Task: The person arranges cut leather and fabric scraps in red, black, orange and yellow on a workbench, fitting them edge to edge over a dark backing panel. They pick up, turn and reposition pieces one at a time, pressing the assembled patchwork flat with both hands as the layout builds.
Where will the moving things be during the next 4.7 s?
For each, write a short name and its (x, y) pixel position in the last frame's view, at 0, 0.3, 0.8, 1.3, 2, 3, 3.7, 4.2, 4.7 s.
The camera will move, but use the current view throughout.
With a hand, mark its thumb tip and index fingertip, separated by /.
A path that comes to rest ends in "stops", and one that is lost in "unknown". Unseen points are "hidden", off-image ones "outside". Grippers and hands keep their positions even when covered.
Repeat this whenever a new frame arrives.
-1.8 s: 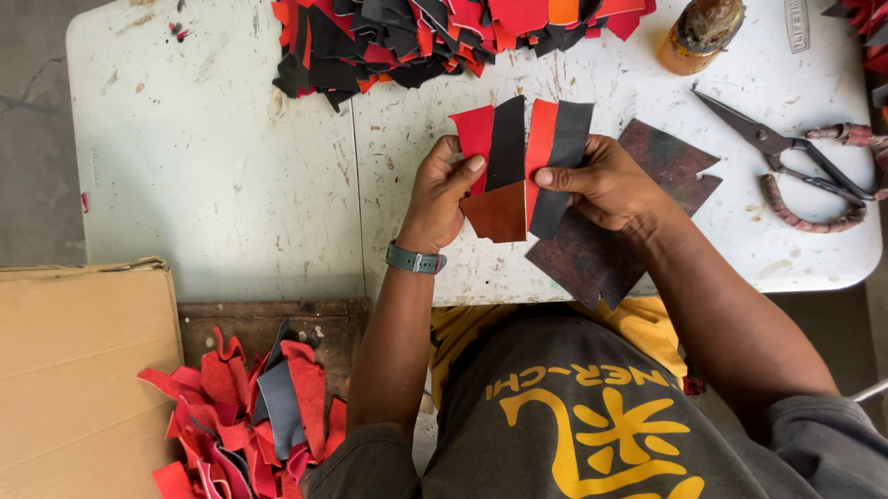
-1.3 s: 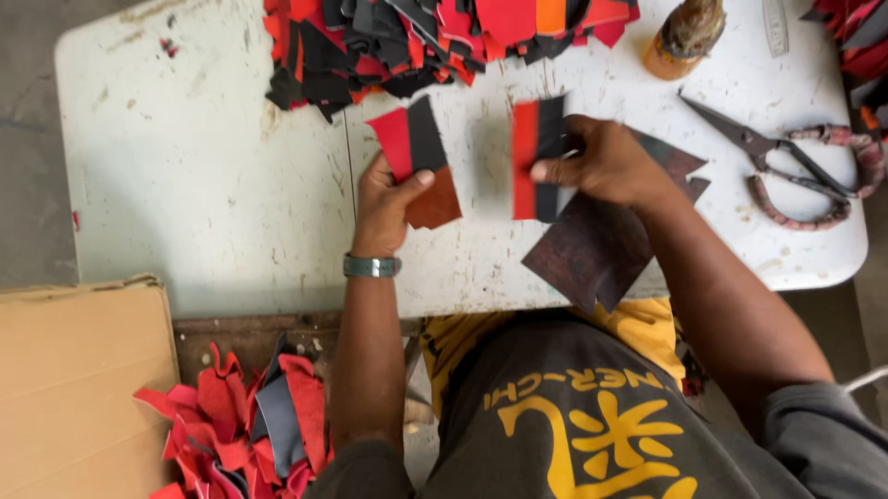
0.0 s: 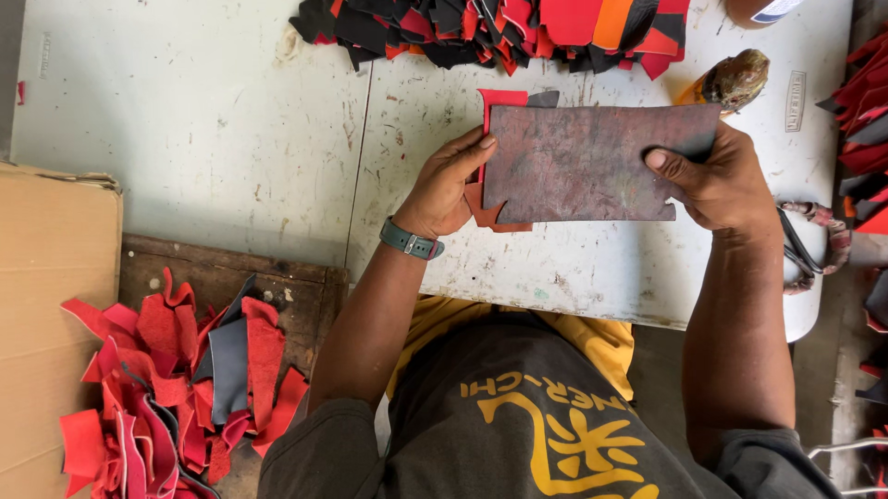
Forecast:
red, black and brown leather patch: (505, 155) (503, 157) (501, 158) (423, 112) (416, 103) (498, 151) stops
orange and black leather strip: hidden hidden hidden (534, 174) (621, 156) (581, 94) (578, 95) (581, 97) (586, 90)
dark brown notched backing panel: (597, 164) (595, 164) (589, 164) (505, 90) (496, 70) (577, 160) stops
left hand: (486, 143)/(504, 130) (478, 138)/(504, 126) (503, 158)/(514, 148) (421, 114)/(428, 92) (412, 106)/(418, 84) (494, 151)/(506, 138) stops
right hand: (652, 157)/(657, 133) (647, 156)/(653, 131) (644, 155)/(649, 136) (537, 179)/(569, 119) (599, 145)/(575, 131) (599, 146)/(595, 142) (593, 149)/(591, 141) (588, 152)/(587, 139) (596, 146)/(595, 132)

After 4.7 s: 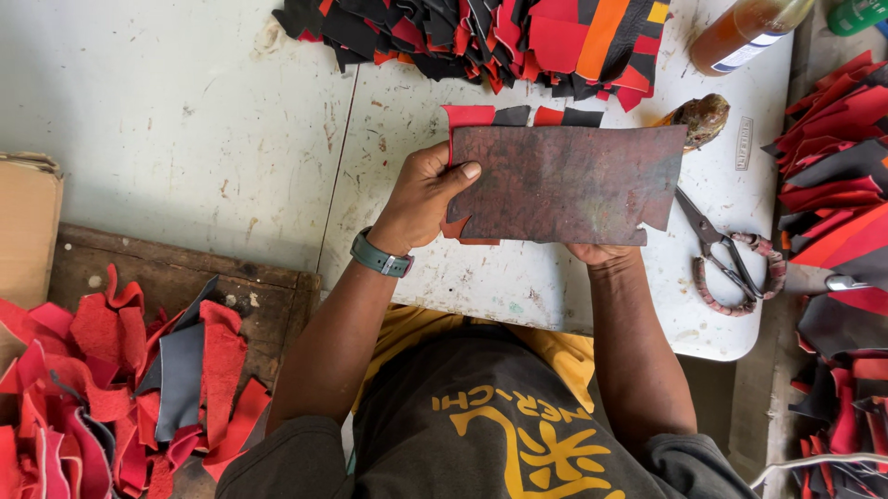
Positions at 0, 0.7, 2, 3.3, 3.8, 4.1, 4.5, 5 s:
red, black and brown leather patch: (483, 169) (485, 169) (484, 173) (445, 189) (435, 164) (435, 158) (473, 166) (507, 164)
orange and black leather strip: (566, 119) (559, 120) (560, 125) (491, 188) (475, 162) (489, 163) (537, 173) (572, 179)
dark brown notched backing panel: (563, 184) (562, 184) (562, 188) (565, 236) stops
left hand: (477, 169)/(486, 162) (479, 169)/(490, 158) (478, 171)/(486, 166) (452, 190)/(451, 169) (443, 163)/(447, 139) (440, 155)/(447, 128) (485, 187)/(498, 153) (525, 176)/(526, 158)
right hand: (573, 173)/(572, 160) (566, 174)/(565, 157) (571, 172)/(570, 146) (614, 236)/(640, 185) (487, 167)/(488, 107) (484, 169)/(480, 130) (516, 174)/(527, 125) (552, 181)/(565, 121)

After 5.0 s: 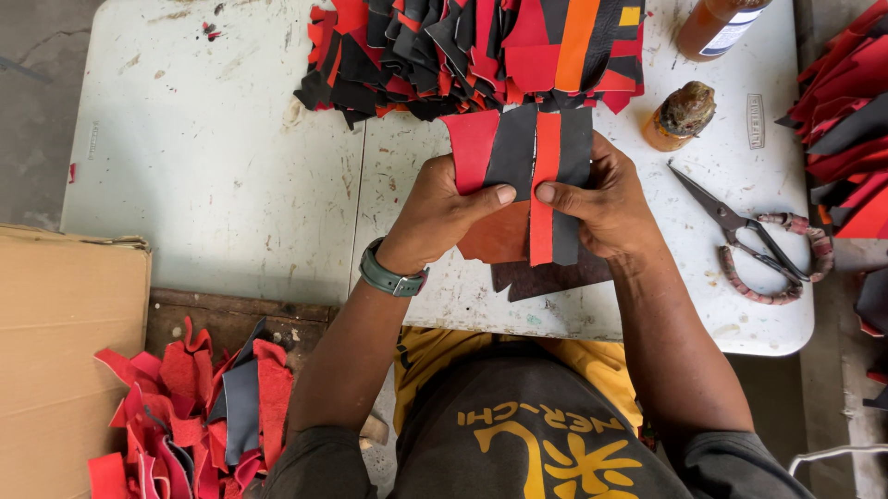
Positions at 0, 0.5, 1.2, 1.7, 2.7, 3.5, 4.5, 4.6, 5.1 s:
red, black and brown leather patch: (494, 184) (506, 182) (497, 190) (487, 192) (505, 209) (513, 218) (511, 230) stops
orange and black leather strip: (561, 187) (566, 188) (556, 199) (556, 195) (571, 209) (571, 217) (565, 235) stops
left hand: (511, 192)/(512, 175) (523, 174)/(496, 113) (519, 183)/(513, 187) (445, 148)/(465, 137) (524, 205)/(520, 195) (536, 212)/(528, 185) (534, 202)/(532, 178) (532, 205)/(532, 184) (533, 198)/(535, 189)
right hand: (539, 192)/(546, 135) (543, 190)/(552, 147) (530, 203)/(543, 155) (535, 201)/(541, 148) (552, 209)/(555, 163) (545, 216)/(554, 186) (544, 208)/(562, 209) (545, 208)/(578, 213) (558, 200)/(556, 192)

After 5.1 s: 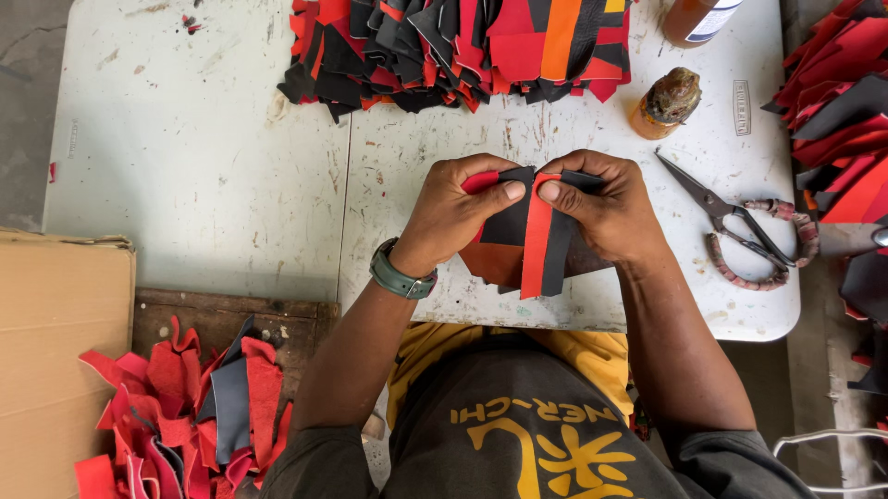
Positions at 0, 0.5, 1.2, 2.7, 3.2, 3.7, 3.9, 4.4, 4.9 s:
red, black and brown leather patch: (499, 225) (502, 229) (496, 216) (485, 163) (502, 162) (517, 161) (507, 157) (511, 163) (504, 178)
orange and black leather strip: (554, 231) (553, 238) (555, 219) (553, 173) (567, 176) (589, 174) (582, 162) (580, 167) (573, 183)
left hand: (521, 187)/(523, 178) (524, 187)/(520, 186) (514, 202)/(525, 176) (482, 218)/(504, 187) (507, 215)/(509, 199) (518, 232)/(528, 191) (516, 222)/(520, 174) (519, 230)/(511, 190) (513, 220)/(518, 193)
right hand: (546, 189)/(545, 181) (548, 188)/(551, 187) (541, 167)/(545, 173) (525, 190)/(533, 170) (528, 212)/(527, 182) (544, 238)/(539, 195) (540, 234)/(544, 183) (536, 233)/(544, 201) (545, 238)/(544, 230)

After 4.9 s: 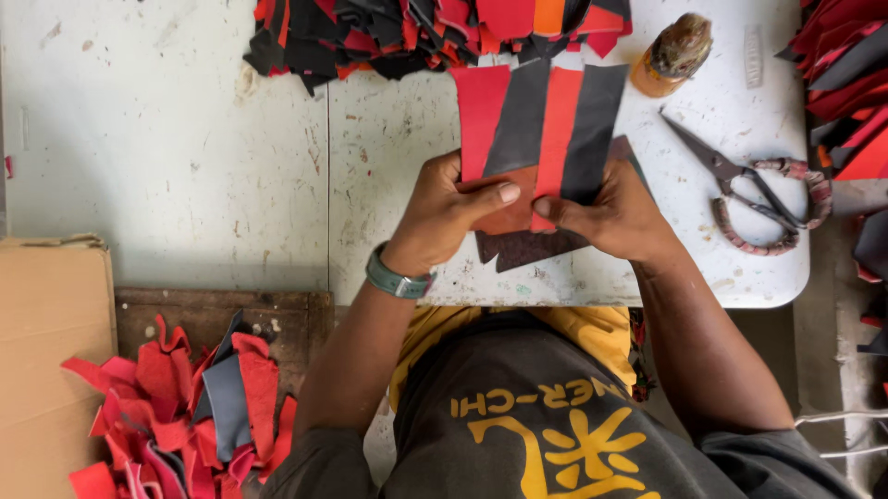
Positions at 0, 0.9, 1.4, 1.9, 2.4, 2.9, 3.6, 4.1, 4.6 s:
red, black and brown leather patch: (498, 146) (536, 147) (537, 177) stops
orange and black leather strip: (573, 147) (601, 141) (591, 172) stops
left hand: (510, 191)/(514, 161) (555, 176)/(547, 155) (548, 213)/(555, 174) (544, 225)/(552, 183) (549, 222)/(552, 180) (551, 226)/(557, 185) (548, 225)/(555, 183) (546, 227)/(550, 186) (546, 222)/(554, 180)
right hand: (545, 209)/(542, 200) (571, 181)/(591, 179) (559, 247)/(593, 186) (563, 249)/(598, 192) (571, 197)/(586, 143) (577, 188)/(582, 141) (567, 190)/(577, 147) (566, 196)/(582, 138) (578, 281)/(598, 214)

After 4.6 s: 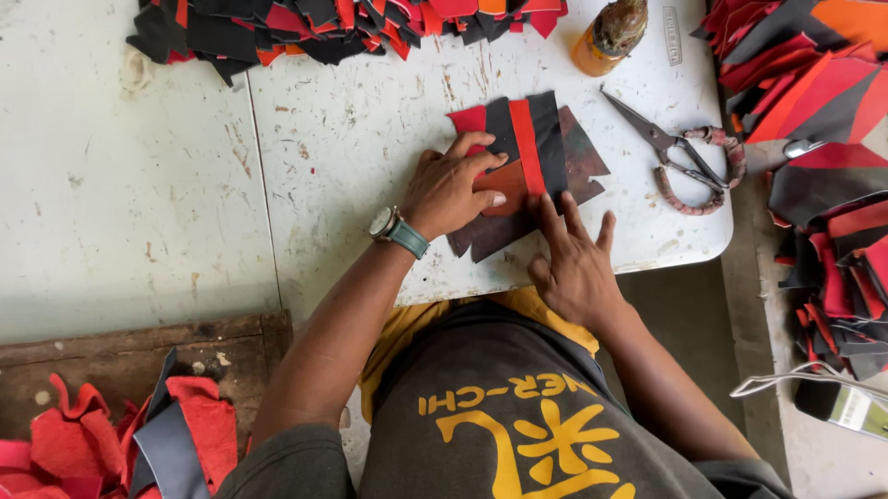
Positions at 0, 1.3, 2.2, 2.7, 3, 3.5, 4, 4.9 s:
red, black and brown leather patch: (488, 158) (481, 160) (487, 161) (488, 162) (487, 163) (473, 161) (481, 156) (514, 171)
orange and black leather strip: (540, 150) (533, 149) (536, 151) (538, 153) (535, 154) (522, 150) (521, 148) (564, 165)
left hand: (497, 202)/(500, 160) (492, 205)/(495, 163) (499, 206)/(498, 145) (498, 205)/(500, 155) (494, 204)/(483, 127) (477, 127)/(462, 99) (517, 167)/(512, 130) (539, 181)/(525, 141)
right hand: (536, 256)/(546, 189) (516, 164)/(509, 126) (520, 140)/(526, 109) (516, 131)/(517, 111) (574, 127)/(589, 104) (517, 220)/(527, 176) (546, 186)/(555, 122) (551, 187)/(560, 147)

